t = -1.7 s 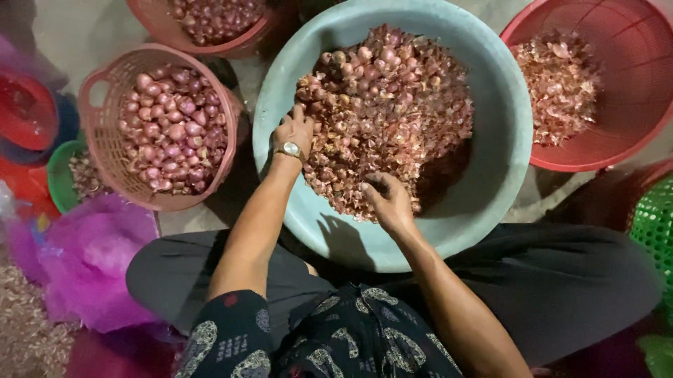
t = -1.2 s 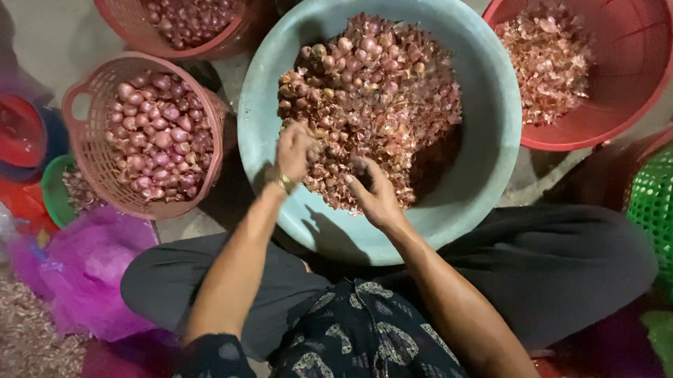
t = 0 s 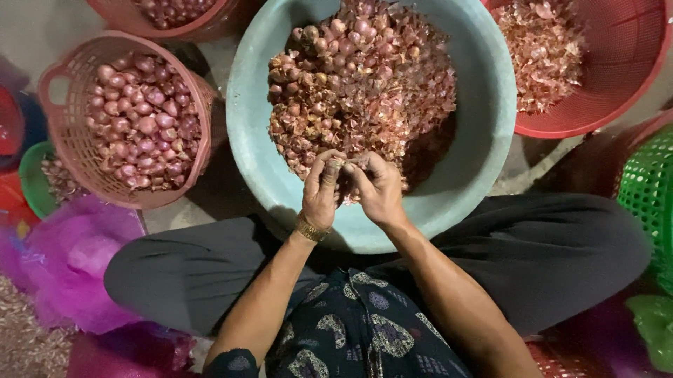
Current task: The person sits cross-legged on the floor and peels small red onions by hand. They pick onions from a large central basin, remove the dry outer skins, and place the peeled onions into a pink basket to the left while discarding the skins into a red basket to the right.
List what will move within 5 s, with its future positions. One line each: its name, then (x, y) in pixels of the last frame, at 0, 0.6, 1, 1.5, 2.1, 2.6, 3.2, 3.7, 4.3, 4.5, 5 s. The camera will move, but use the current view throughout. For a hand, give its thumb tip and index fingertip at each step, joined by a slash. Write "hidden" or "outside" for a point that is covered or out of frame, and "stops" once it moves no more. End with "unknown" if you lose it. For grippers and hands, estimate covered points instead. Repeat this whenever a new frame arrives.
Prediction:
small red onion: (345, 170) (347, 167) (349, 159) (339, 159) (356, 158) (339, 166) outside hidden hidden hidden hidden
left hand: (329, 161)/(342, 155) (331, 145)/(350, 157) (349, 159)/(362, 145) (334, 150)/(346, 142) (328, 145)/(323, 125) (344, 160)/(346, 151) outside (310, 186)/(308, 177) (336, 142)/(338, 128) (332, 135)/(335, 124) (337, 143)/(349, 141)
right hand: (344, 167)/(349, 173) (360, 161)/(357, 173) (359, 159)/(351, 177) (365, 154)/(360, 150) (344, 168)/(346, 147) (351, 175)/(348, 178) (378, 152)/(375, 150) (369, 155)/(372, 152) (369, 154)/(368, 154) (369, 153)/(368, 150) (348, 158)/(343, 151)

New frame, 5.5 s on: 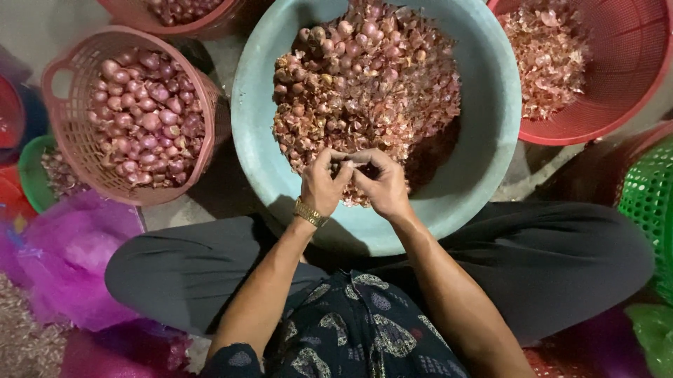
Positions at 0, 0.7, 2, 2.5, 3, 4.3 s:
small red onion: (347, 167) (351, 62) hidden hidden hidden hidden
left hand: (351, 162)/(344, 156) (347, 39)/(357, 39) (308, 112)/(307, 110) (307, 150)/(303, 141) (338, 144)/(360, 139) (345, 165)/(353, 182)
right hand: (349, 169)/(351, 158) (374, 149)/(376, 139) (374, 153)/(376, 151) (368, 156)/(367, 155) (352, 155)/(347, 161) (357, 158)/(347, 153)

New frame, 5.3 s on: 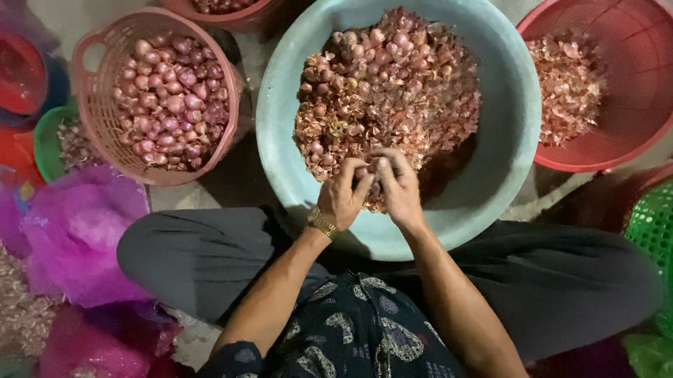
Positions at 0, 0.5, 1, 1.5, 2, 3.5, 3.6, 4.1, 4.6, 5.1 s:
small red onion: (370, 170) (365, 163) (352, 176) hidden hidden hidden hidden hidden hidden hidden
handful of small red onions: hidden hidden hidden hidden hidden (376, 169) (379, 169) (381, 164) (375, 176) (366, 199)
left hand: (370, 173)/(366, 167) (346, 160)/(353, 156) (346, 150)/(356, 154) (317, 78)/(307, 69) (333, 130)/(334, 122) (368, 165)/(373, 174) (368, 165)/(373, 178) (378, 171)/(366, 141) (376, 175)/(373, 163) (359, 153)/(368, 169)
right hand: (381, 157)/(370, 153) (370, 162)/(364, 152) (395, 154)/(389, 166) (395, 155)/(391, 164) (391, 158)/(389, 167) (390, 153)/(376, 176) (393, 150)/(382, 177) (394, 145)/(378, 157) (379, 157)/(377, 182) (394, 174)/(386, 175)

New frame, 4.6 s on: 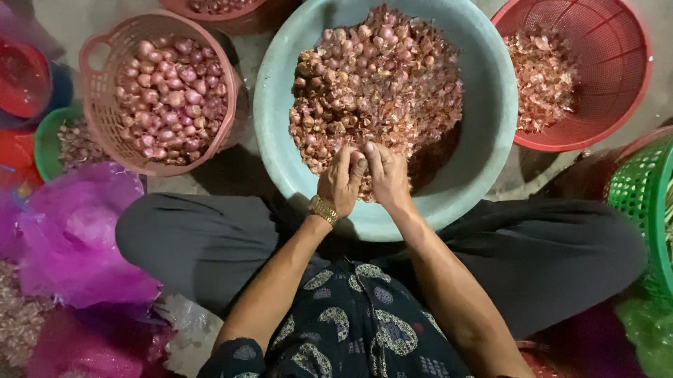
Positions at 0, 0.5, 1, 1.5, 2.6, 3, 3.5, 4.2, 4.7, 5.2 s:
handful of small red onions: (363, 163) (355, 186) (390, 200) (372, 180) (356, 153) (281, 150) hidden hidden hidden hidden
handful of small red onions: hidden hidden hidden hidden hidden hidden hidden (340, 148) (361, 159) (334, 162)
left hand: (364, 162)/(361, 152) (347, 141)/(356, 158) (397, 153)/(398, 182) (371, 149)/(388, 139) (363, 156)/(365, 140) (267, 122)/(268, 122) (323, 114)/(322, 109) (336, 128)/(345, 134) (349, 142)/(357, 140) (344, 160)/(340, 151)
right hand: (366, 144)/(365, 169) (381, 159)/(373, 160) (401, 154)/(395, 171) (366, 163)/(361, 169) (369, 143)/(365, 152) (413, 131)/(407, 140) (411, 149)/(406, 157) (363, 161)/(365, 152) (379, 147)/(363, 157) (362, 151)/(364, 147)

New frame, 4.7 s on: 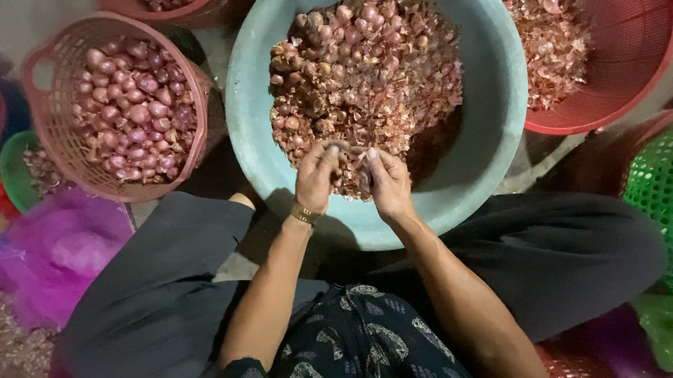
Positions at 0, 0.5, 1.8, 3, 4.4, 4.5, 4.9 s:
handful of small red onions: (352, 163) (324, 162) (368, 176) (348, 170) hidden hidden hidden
left hand: (337, 145)/(346, 141) (335, 160)/(330, 149) (379, 176)/(377, 153) (339, 156)/(351, 128) (365, 179)/(370, 163) (363, 178)/(365, 164) (351, 175)/(350, 168)
right hand: (371, 150)/(354, 161) (352, 151)/(354, 145) (423, 120)/(410, 156) (348, 156)/(344, 148) (385, 188)/(382, 173) (385, 184)/(379, 162) (372, 191)/(362, 173)

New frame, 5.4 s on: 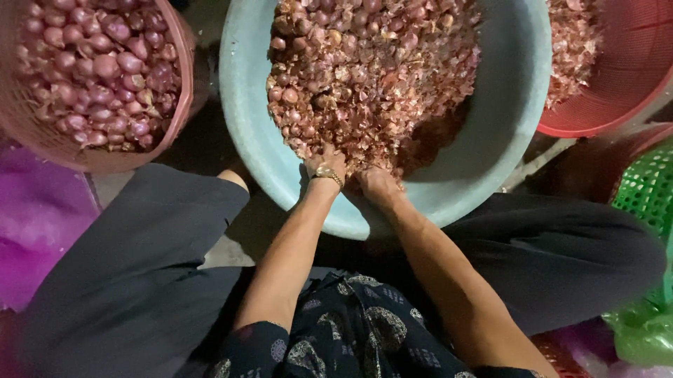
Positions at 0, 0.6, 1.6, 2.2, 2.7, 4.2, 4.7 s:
handful of dry onion skins: (373, 165) (391, 155) (614, 48) hidden hidden hidden hidden
handful of small red onions: hidden hidden hidden (364, 155) (373, 163) hidden (349, 164)
left hand: (346, 149)/(338, 154) (337, 159)/(332, 159) (345, 152)/(350, 139) (353, 134)/(368, 143) (371, 152)/(376, 139) (359, 149)/(333, 119) (343, 141)/(352, 141)
right hand: (362, 178)/(360, 176) (379, 162)/(372, 155) (644, 16)/(662, 25) (366, 133)/(360, 120) (377, 134)/(373, 158) (393, 126)/(376, 152) (373, 136)/(374, 140)

